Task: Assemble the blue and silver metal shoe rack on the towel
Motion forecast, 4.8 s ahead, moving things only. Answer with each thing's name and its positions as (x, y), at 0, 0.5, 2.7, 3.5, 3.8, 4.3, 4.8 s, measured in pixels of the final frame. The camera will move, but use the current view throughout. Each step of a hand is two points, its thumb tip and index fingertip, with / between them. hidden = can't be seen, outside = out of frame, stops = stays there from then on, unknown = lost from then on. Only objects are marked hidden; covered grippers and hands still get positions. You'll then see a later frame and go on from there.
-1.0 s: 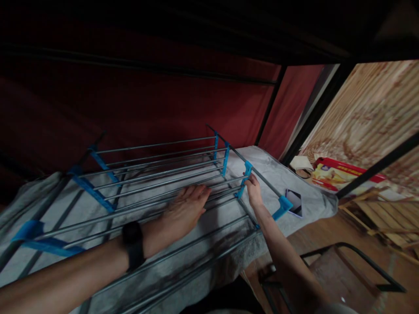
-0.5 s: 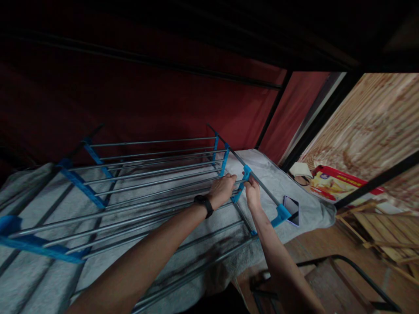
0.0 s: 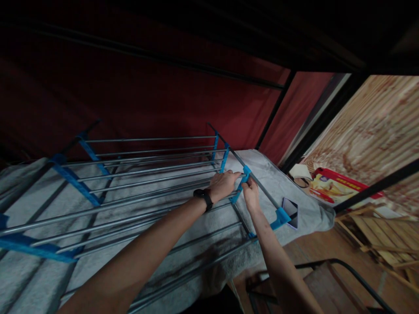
blue and silver shoe rack: (165, 194) (165, 194) (165, 203) (167, 197) stops
left hand: (235, 180)/(242, 176) (236, 181)/(242, 176) (218, 189)/(217, 188) (214, 199)/(220, 198) stops

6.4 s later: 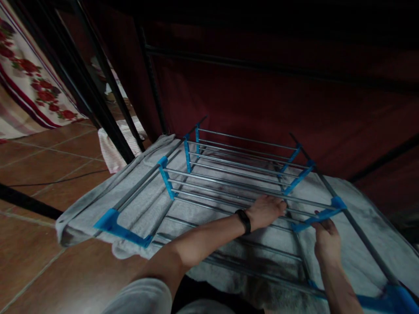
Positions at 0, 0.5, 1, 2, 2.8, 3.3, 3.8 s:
right hand: (312, 221)/(314, 214) (283, 241)/(279, 222) (211, 192)/(203, 184) (200, 181)/(193, 177) (198, 180)/(194, 179) (194, 180)/(193, 178) (194, 180)/(193, 178)

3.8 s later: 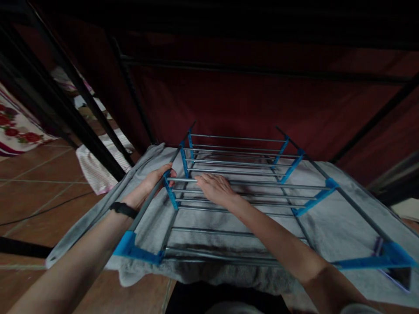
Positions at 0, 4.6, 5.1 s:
left hand: (175, 164)/(177, 176) (283, 216)/(291, 213) (277, 218)/(279, 217)

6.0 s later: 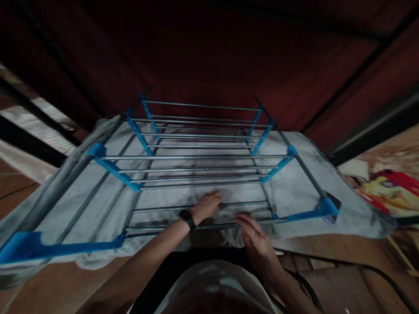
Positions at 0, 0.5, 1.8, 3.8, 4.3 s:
blue and silver shoe rack: (202, 161) (202, 161) (210, 163) (199, 173) (199, 173)
silver metal rod: (204, 206) (211, 200) (216, 218) (204, 233) (199, 227)
left hand: (219, 207)/(224, 206) (217, 203)/(229, 200) (214, 223)/(236, 212) (238, 236)/(247, 218) (232, 260)/(242, 246)
right hand: (248, 235)/(236, 222) (247, 246)/(234, 234) (328, 224)/(338, 207) (177, 240)/(156, 234) (175, 231)/(162, 226)

